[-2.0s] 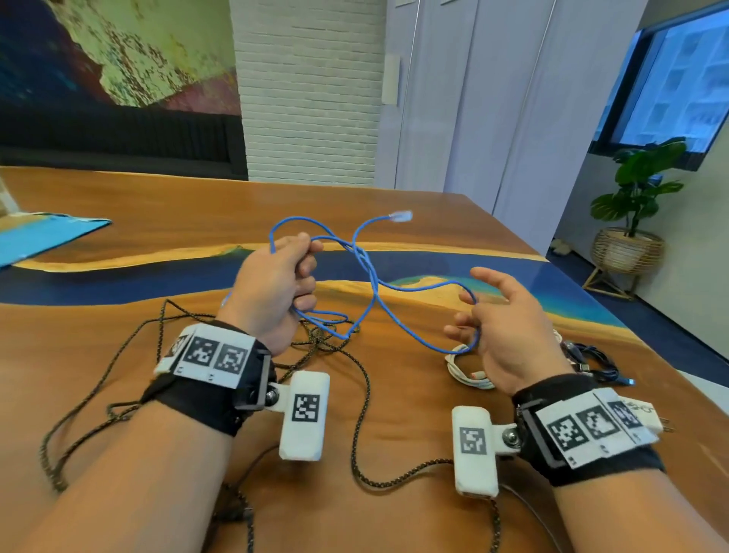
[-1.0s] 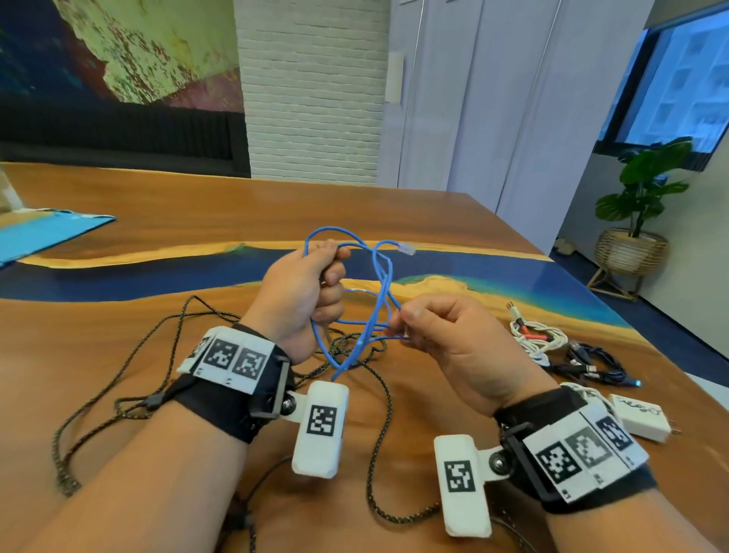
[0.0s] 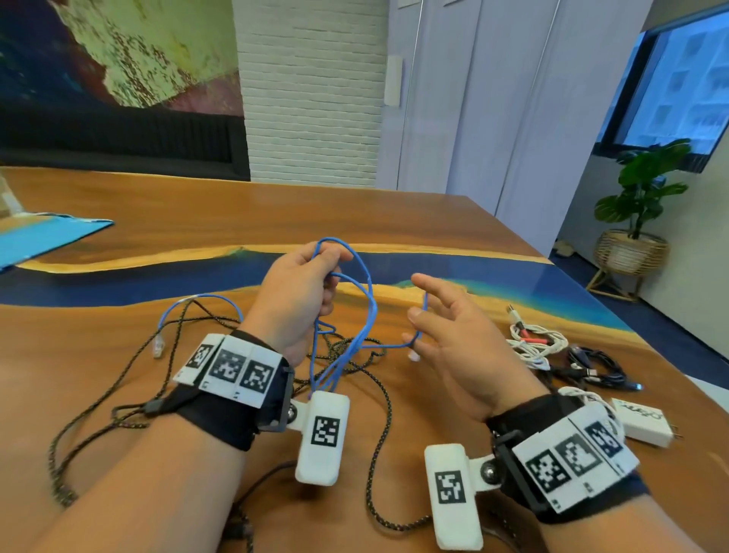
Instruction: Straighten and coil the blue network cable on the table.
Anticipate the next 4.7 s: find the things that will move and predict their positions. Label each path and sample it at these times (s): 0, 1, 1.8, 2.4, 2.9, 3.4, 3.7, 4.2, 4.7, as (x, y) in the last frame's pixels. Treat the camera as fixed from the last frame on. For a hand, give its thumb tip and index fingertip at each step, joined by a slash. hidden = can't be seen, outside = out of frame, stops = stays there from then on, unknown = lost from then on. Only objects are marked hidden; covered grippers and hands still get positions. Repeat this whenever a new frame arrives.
blue network cable: (367, 314) (362, 314) (387, 311) (378, 337) (392, 305) (399, 342) (389, 343) (369, 350) (365, 329)
left hand: (332, 249)/(350, 259) (325, 268)/(342, 236) (343, 294)/(373, 247) (385, 272)/(385, 272) (364, 269)/(366, 281) (398, 312)/(386, 330) (382, 280)/(376, 314) (392, 299)/(368, 321) (364, 261)/(349, 296)
right hand: (406, 306)/(410, 270) (422, 303)/(412, 293) (437, 289)/(424, 294) (435, 293)/(427, 295) (473, 303)/(465, 278) (492, 253)/(482, 275) (502, 282)/(508, 262) (429, 285)/(418, 301) (468, 292)/(467, 230)

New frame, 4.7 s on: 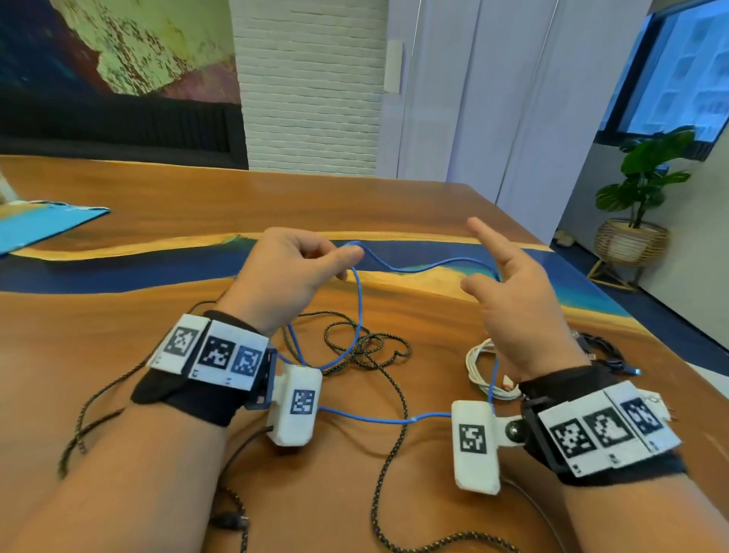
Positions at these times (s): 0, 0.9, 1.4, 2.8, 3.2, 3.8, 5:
blue network cable: (362, 314) (395, 356) (398, 369) (377, 318) (378, 343) (378, 328) (404, 297)
left hand: (361, 245)/(346, 280) (413, 305)/(373, 339) (417, 310)/(391, 352) (318, 206)/(352, 200) (377, 275)/(399, 277) (344, 221)/(375, 211) (331, 231)/(333, 261)
right hand: (466, 276)/(466, 213) (402, 298)/(388, 249) (390, 323)/(371, 305) (395, 310)/(375, 291) (405, 296)/(389, 299) (385, 327)/(358, 306) (439, 282)/(422, 264)

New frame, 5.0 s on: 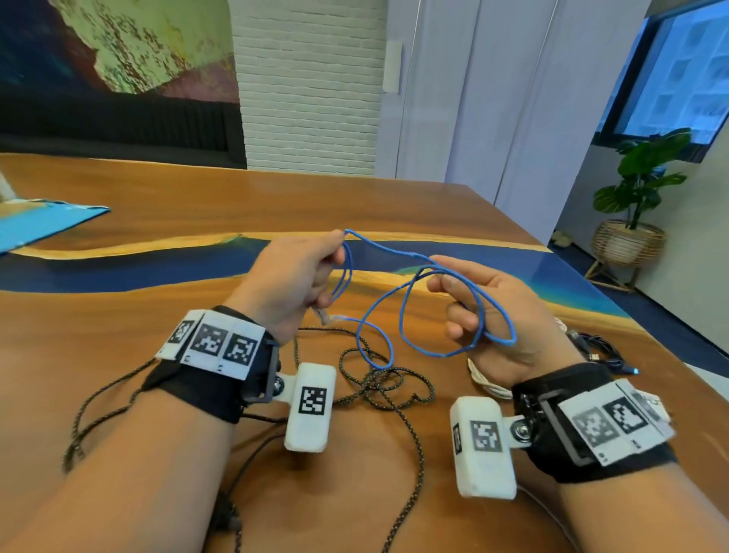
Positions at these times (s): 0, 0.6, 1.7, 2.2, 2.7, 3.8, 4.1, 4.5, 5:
blue network cable: (408, 296) (360, 309) (403, 288) (376, 282) (378, 312) (398, 313) (397, 263) (374, 255) (355, 299)
left hand: (336, 231)/(338, 260) (306, 209)/(333, 198) (377, 250)/(405, 249) (344, 206)/(372, 194) (375, 262)/(390, 245) (296, 221)/(309, 240) (282, 201)/(293, 222) (315, 201)/(314, 232) (319, 218)/(346, 232)
right hand: (442, 282)/(425, 264) (368, 338)/(349, 314) (412, 282)/(398, 255) (380, 315)/(355, 302) (387, 318)/(380, 328) (401, 317)/(390, 333) (430, 275)/(419, 273) (418, 292)/(406, 293) (375, 337)/(363, 309)

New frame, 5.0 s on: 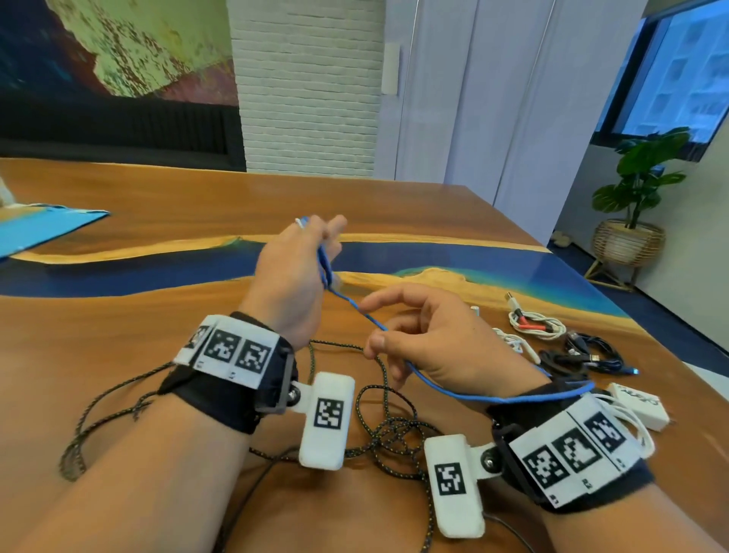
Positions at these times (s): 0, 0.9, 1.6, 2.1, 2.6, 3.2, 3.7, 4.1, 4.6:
blue network cable: (353, 302) (395, 236) (394, 283) (340, 266) (402, 282) (384, 276) (405, 302) (378, 280) (400, 276)
left hand: (317, 222)/(344, 235) (363, 258)/(360, 286) (377, 249)/(392, 274) (309, 217)/(330, 207) (393, 274)/(387, 301) (370, 257)/(360, 271) (393, 258)/(385, 308) (338, 221)/(340, 268) (371, 241)/(367, 276)
right hand: (373, 340)/(361, 312) (458, 245)/(430, 293) (424, 280)/(416, 255) (401, 342)/(371, 317) (439, 266)/(422, 254) (426, 294)/(412, 288) (406, 284)/(400, 318) (418, 302)/(405, 301) (459, 258)/(441, 262)

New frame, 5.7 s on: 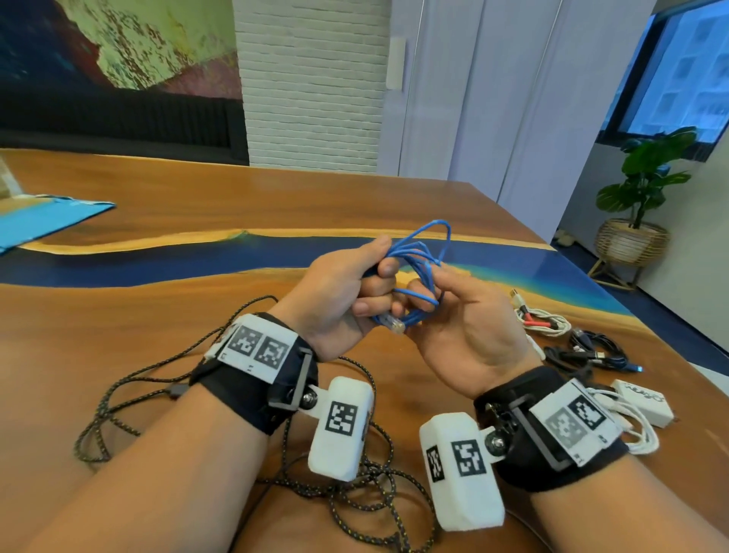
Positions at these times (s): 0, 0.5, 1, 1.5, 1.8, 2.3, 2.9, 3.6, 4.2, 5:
blue network cable: (412, 274) (419, 283) (396, 292) (411, 313) (414, 313) (413, 308) (410, 287) (414, 273) (416, 270) (331, 246)
left hand: (383, 234)/(386, 270) (393, 248)/(398, 286) (371, 244)/(372, 279) (399, 261)/(389, 295) (399, 258)/(388, 296) (401, 254)/(392, 290) (391, 240)/(384, 276) (392, 238)/(392, 272) (404, 244)/(415, 273) (284, 206)/(300, 229)
right hand: (426, 273)/(400, 258) (418, 279)/(399, 271) (543, 240)/(527, 239) (474, 289)/(445, 282) (440, 296)/(415, 294) (408, 298)/(404, 306) (404, 316)/(392, 288) (424, 280)/(453, 308) (430, 281)/(431, 293) (376, 319)/(365, 340)

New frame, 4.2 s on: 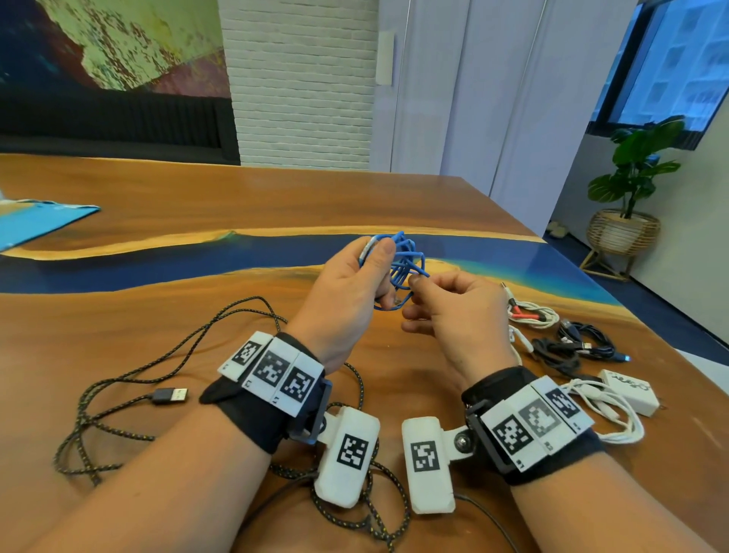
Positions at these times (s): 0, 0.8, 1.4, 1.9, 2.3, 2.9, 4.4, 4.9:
blue network cable: (399, 267) (311, 245) (349, 256) (332, 257) (363, 248) (383, 251) (405, 268) (395, 259)
left hand: (385, 241)/(396, 270) (263, 205)/(280, 228) (315, 210)/(325, 240) (297, 213)/(309, 243) (315, 214)/(335, 242) (346, 217)/(360, 264) (370, 252)/(364, 267) (354, 249)/(358, 256)
right hand: (414, 277)/(415, 289) (357, 317)/(346, 339) (360, 312)/(351, 309) (349, 324)/(328, 334) (369, 312)/(354, 313) (391, 292)/(377, 274) (417, 269)/(418, 253) (411, 265)/(409, 234)

